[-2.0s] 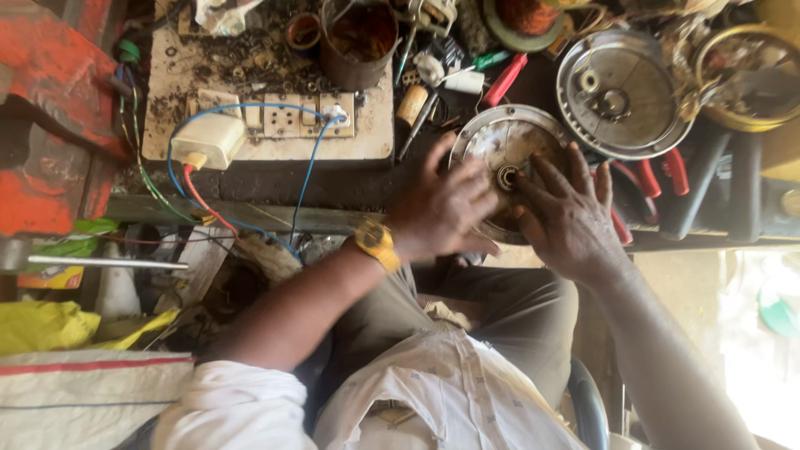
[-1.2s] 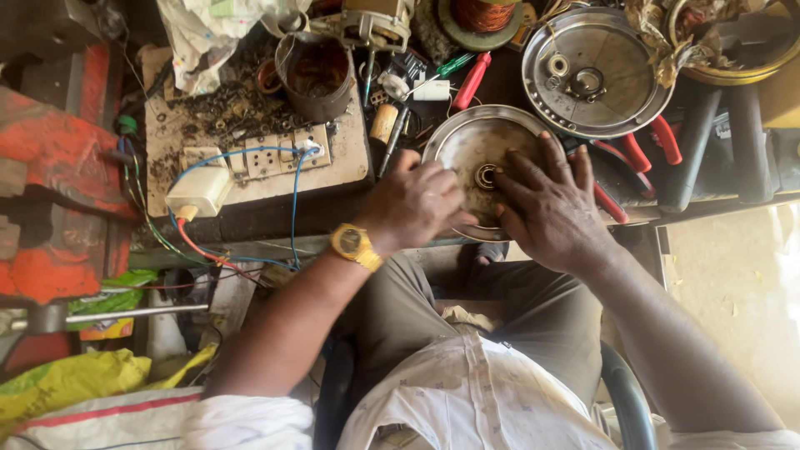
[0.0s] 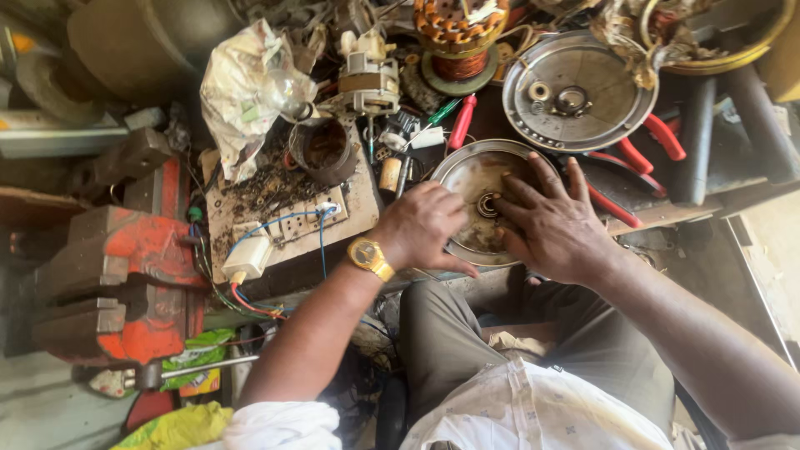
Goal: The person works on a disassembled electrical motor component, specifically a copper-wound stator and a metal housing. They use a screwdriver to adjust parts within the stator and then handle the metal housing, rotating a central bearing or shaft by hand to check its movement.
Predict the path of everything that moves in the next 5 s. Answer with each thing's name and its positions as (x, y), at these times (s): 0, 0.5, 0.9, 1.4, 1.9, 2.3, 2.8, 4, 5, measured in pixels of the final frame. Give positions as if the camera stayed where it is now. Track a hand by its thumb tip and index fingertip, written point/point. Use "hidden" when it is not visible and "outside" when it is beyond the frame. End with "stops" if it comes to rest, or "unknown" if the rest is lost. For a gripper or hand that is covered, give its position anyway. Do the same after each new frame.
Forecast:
left hand: (477, 281)/(455, 224) (460, 257)/(446, 210) (483, 265)/(458, 224) (474, 269)/(460, 227) outside/(597, 412) outside outside outside/(626, 445) outside/(449, 396)

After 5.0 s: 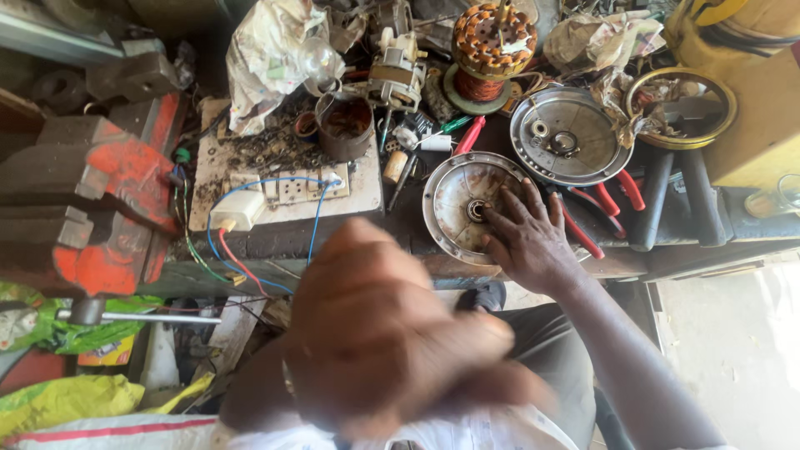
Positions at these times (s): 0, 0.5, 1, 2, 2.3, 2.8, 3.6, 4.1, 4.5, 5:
left hand: (512, 363)/(484, 313) (458, 250)/(439, 216) (467, 265)/(450, 199) (454, 257)/(448, 217) (494, 271)/(475, 246) (498, 277)/(475, 248) (456, 262)/(441, 219) (458, 271)/(453, 202) (461, 272)/(452, 201) (455, 257)/(447, 205)
right hand: (490, 240)/(487, 208) (490, 239)/(490, 206) (488, 243)/(489, 208) (490, 241)/(489, 211) (487, 239)/(482, 212) (488, 239)/(480, 211) (484, 240)/(482, 209) (480, 242)/(478, 212) (469, 240)/(475, 203) (470, 292)/(480, 207)

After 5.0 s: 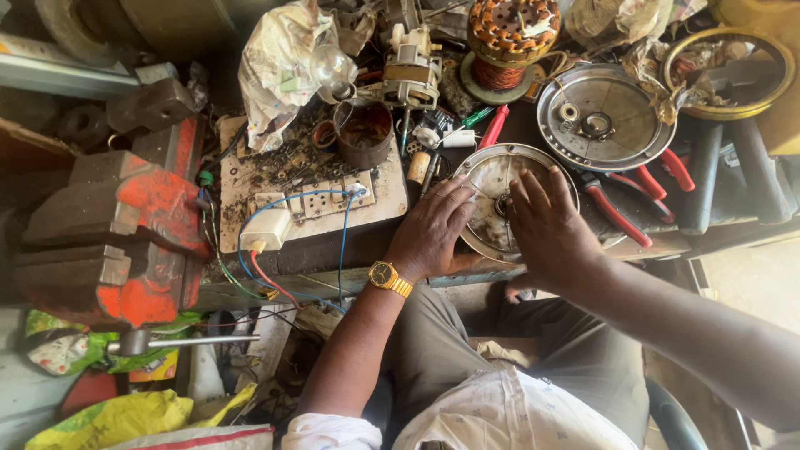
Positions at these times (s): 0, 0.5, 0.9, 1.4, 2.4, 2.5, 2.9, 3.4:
right hand: (506, 289)/(510, 199) (513, 257)/(501, 192) (515, 256)/(507, 199) (510, 251)/(506, 192) (512, 259)/(509, 198) (512, 259)/(508, 197) (504, 250)/(501, 190) (514, 243)/(513, 181)

